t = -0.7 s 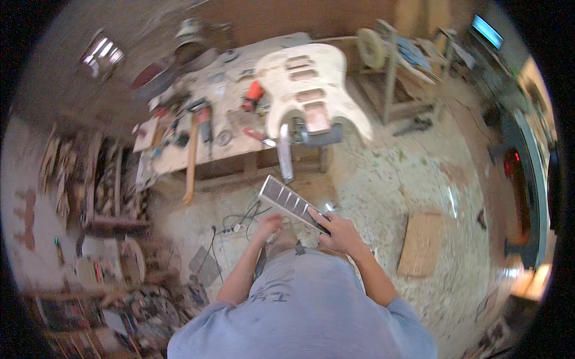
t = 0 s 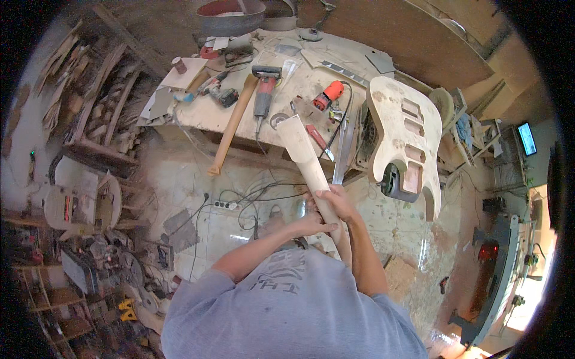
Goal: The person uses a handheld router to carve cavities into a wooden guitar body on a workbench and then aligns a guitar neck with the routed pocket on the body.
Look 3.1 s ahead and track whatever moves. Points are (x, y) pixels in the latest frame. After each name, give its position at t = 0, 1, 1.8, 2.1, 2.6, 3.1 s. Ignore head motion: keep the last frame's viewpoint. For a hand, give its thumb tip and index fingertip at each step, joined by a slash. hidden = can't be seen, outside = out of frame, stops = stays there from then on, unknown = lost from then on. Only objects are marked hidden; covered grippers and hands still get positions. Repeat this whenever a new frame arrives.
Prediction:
wooden guitar neck with dark fretboard: (316, 182) (309, 158) (177, 152) (178, 142) (184, 146) (191, 145)
pale wooden guitar body with routed cavities: (406, 136) (406, 136) (399, 121) (371, 87) (323, 59) (321, 62)
left hand: (335, 227)/(331, 220) (321, 194)/(323, 189) (202, 158)/(208, 160) (199, 154)/(202, 159) (211, 162)/(209, 163) (224, 162)/(223, 164)
right hand: (316, 193)/(310, 192) (357, 191)/(362, 177) (416, 195)/(420, 184) (380, 158)/(386, 150) (326, 91)/(336, 94) (312, 84)/(328, 89)

